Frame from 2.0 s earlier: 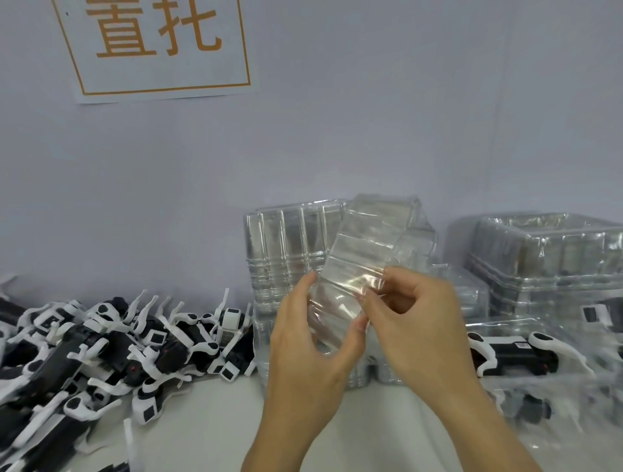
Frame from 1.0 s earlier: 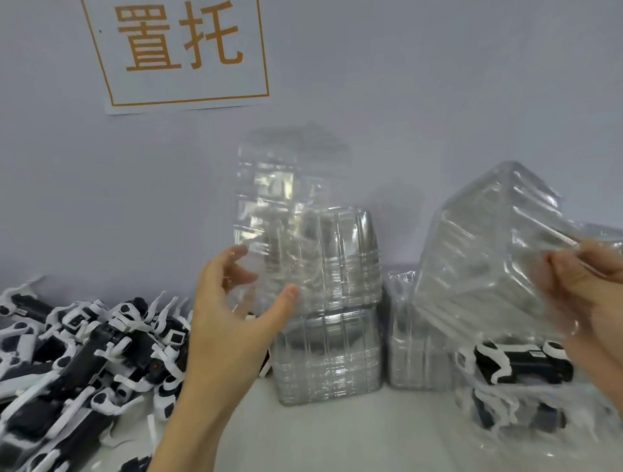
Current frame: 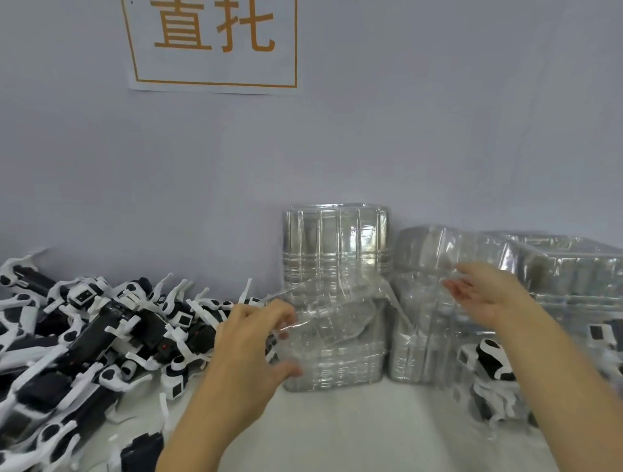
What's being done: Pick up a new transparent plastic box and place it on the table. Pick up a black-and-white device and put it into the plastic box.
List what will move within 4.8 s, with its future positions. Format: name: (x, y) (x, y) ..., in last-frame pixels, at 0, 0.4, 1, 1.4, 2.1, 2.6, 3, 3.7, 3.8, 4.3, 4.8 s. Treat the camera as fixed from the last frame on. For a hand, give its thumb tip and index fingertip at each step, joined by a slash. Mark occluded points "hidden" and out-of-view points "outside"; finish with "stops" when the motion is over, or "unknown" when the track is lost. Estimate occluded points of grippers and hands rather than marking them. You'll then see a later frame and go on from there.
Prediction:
clear plastic tray: (336, 321) (338, 333) (344, 324) (330, 280) (321, 364) (336, 431) (327, 435) (325, 440) stops
clear plastic tray: (453, 253) (460, 267) stops
black-and-white robot dog toy: (142, 453) (142, 453) (142, 453) (142, 453) (142, 453) (142, 453) outside (289, 366) (304, 359) (325, 360) (332, 350)
left hand: (309, 370)/(301, 333) (305, 373)/(314, 342) (310, 356)/(273, 287) (320, 321)/(297, 299) (256, 341)/(282, 315) (231, 353)/(225, 343) (169, 415)/(172, 408) (275, 316)/(274, 316) (290, 316)/(290, 318) (295, 315)/(300, 288) (289, 310)/(293, 301)
right hand: (444, 270)/(446, 268) (402, 270)/(390, 272) (401, 311)/(400, 284) (362, 309)/(369, 283) (339, 336)/(350, 284) (362, 389)/(364, 352) (350, 389)/(375, 359) (275, 366)/(279, 329) (283, 354)/(292, 327) (324, 365)/(314, 332) (331, 358)/(321, 328)

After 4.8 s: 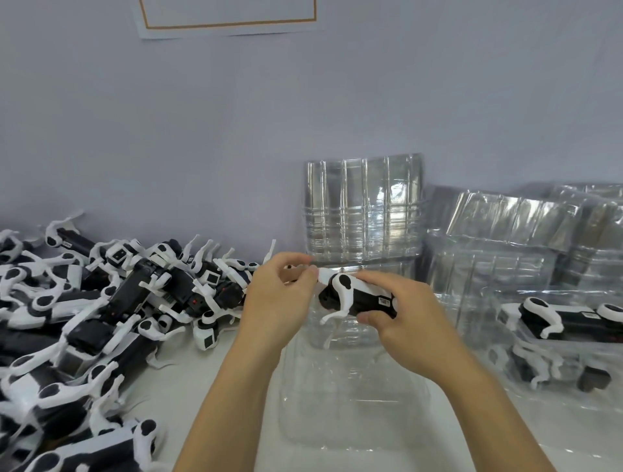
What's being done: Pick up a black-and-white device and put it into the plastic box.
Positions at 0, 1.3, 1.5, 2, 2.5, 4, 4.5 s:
clear plastic tray: (352, 387) (344, 386) (343, 387) (338, 385) stops
black-and-white robot dog toy: (356, 295) (326, 339) (326, 350) (320, 347) (317, 349) (320, 350) (322, 351)
left hand: (312, 263)/(315, 255) (297, 360)/(305, 326) (299, 360)/(304, 325) (297, 353)/(296, 325) (284, 351)/(301, 332) (285, 330)/(299, 340) (292, 335)/(302, 341)
right hand: (356, 312)/(346, 282) (347, 353)/(330, 337) (347, 361)/(336, 351) (335, 357)/(318, 336) (334, 357)/(316, 340) (339, 359)/(323, 352) (340, 359)/(319, 345)

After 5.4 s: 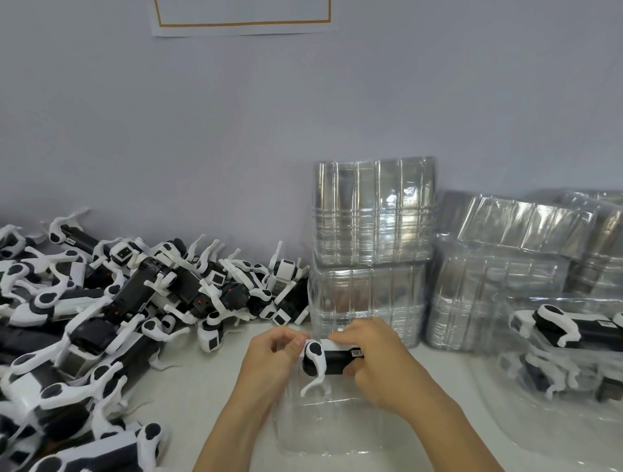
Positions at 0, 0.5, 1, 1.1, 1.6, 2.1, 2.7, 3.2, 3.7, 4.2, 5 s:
clear plastic tray: (347, 396) (347, 395) (342, 395) (343, 397) (348, 394) (348, 396) (350, 396) (345, 392) (337, 391) (331, 394) (329, 395)
black-and-white robot dog toy: (337, 358) (333, 357) (326, 357) (328, 367) (330, 365) (336, 370) (330, 368) (345, 368) (339, 368) (336, 370) (334, 370)
left hand: (300, 338)/(312, 343) (296, 328)/(308, 329) (288, 332)/(305, 327) (289, 332)/(307, 328) (288, 334)/(307, 328) (287, 335)/(305, 327) (288, 336)/(306, 329) (298, 331)/(309, 321) (364, 360)/(374, 348) (358, 357)/(368, 344) (340, 367)/(335, 354)
right hand: (359, 365)/(334, 362) (316, 372)/(300, 319) (304, 370)/(292, 342) (307, 376)/(292, 353) (315, 369)/(300, 350) (317, 365)/(298, 352) (298, 378)/(299, 359) (363, 322)/(350, 313) (373, 343)/(382, 346) (366, 346)/(378, 341) (376, 345)/(374, 330)

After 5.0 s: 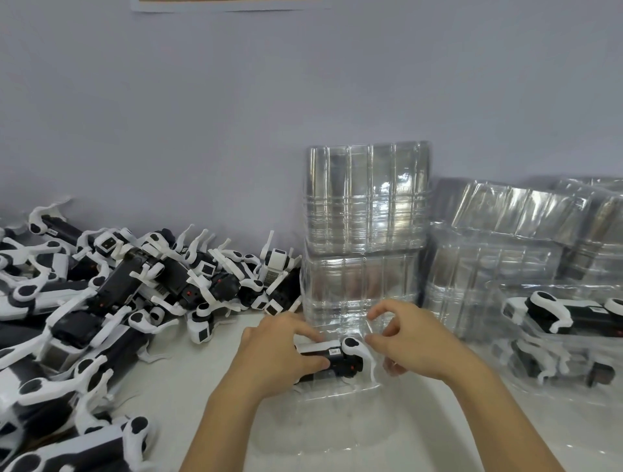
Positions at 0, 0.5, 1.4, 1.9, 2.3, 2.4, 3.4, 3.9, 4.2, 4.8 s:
left hand: (332, 356)/(328, 343) (331, 359)/(321, 348) (298, 352)/(306, 345) (302, 327)/(299, 315) (303, 326)/(300, 319) (302, 326)/(301, 320) (302, 325)/(300, 317) (351, 367)/(314, 306) (350, 368)/(315, 306) (367, 408)/(358, 326)
right hand: (368, 334)/(366, 319) (359, 330)/(357, 314) (336, 343)/(343, 341) (341, 340)/(346, 334) (296, 356)/(332, 393) (293, 359)/(333, 393) (325, 339)/(357, 365) (368, 328)/(382, 342) stops

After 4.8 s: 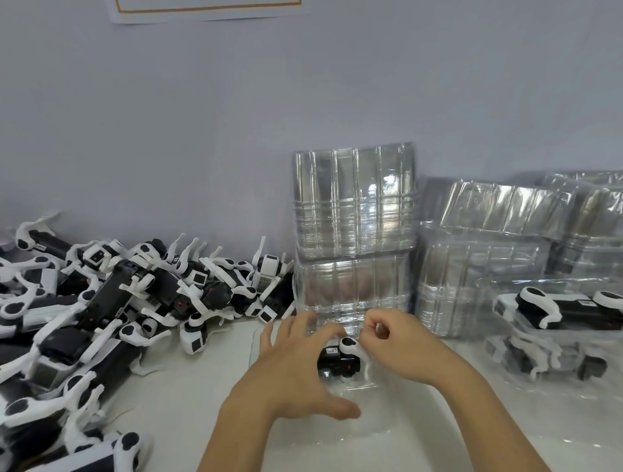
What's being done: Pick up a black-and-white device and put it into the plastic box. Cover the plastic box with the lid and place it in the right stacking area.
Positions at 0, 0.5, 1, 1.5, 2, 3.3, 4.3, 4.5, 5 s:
clear plastic tray: (319, 381) (318, 380) (309, 354) (260, 279) (261, 284) (265, 288) (293, 302) (292, 301) (341, 301)
black-and-white robot dog toy: (327, 361) (325, 360) (314, 332) (279, 272) (277, 275) (285, 275) (314, 292) (313, 290) (331, 291)
left hand: (361, 413)/(351, 330) (357, 412)/(333, 348) (344, 367)/(320, 320) (216, 261)/(273, 266) (212, 265)/(273, 267) (219, 269)/(276, 271) (264, 268)/(295, 272) (269, 270)/(295, 270) (371, 334)/(336, 278)
right hand: (361, 332)/(373, 341) (360, 331)/(371, 341) (399, 265)/(404, 296) (300, 295)/(296, 278) (301, 311)/(295, 286) (306, 313)/(306, 299) (318, 264)/(319, 243) (320, 261)/(319, 238) (432, 211)/(404, 229)

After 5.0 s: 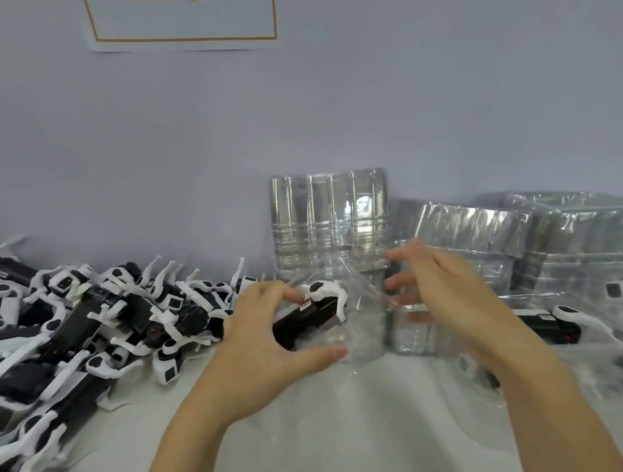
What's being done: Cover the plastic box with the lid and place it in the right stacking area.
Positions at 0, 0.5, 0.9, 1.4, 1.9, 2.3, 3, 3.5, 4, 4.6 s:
clear plastic tray: (316, 326) (345, 315) (349, 303) (415, 297) (506, 297) (517, 297) (520, 313) (527, 311) (534, 304) (534, 304)
black-and-white robot dog toy: (307, 316) (339, 304) (342, 284) (406, 271) (491, 274) (500, 274) (503, 293) (506, 289) (518, 293) (518, 293)
left hand: (345, 360)/(313, 302) (411, 389)/(357, 281) (319, 288)/(316, 285) (378, 267)/(396, 276) (464, 244)/(479, 261) (478, 245)/(477, 264) (485, 273)/(453, 276) (473, 267)/(462, 272) (323, 330)/(339, 338) (273, 325)/(287, 324)
right hand: (401, 235)/(378, 252) (358, 286)/(374, 234) (387, 267)/(404, 220) (479, 235)/(485, 210) (547, 237)/(551, 224) (582, 248)/(568, 222) (566, 269)/(556, 241) (564, 247)/(546, 241) (400, 220)/(388, 208) (301, 189)/(302, 165)

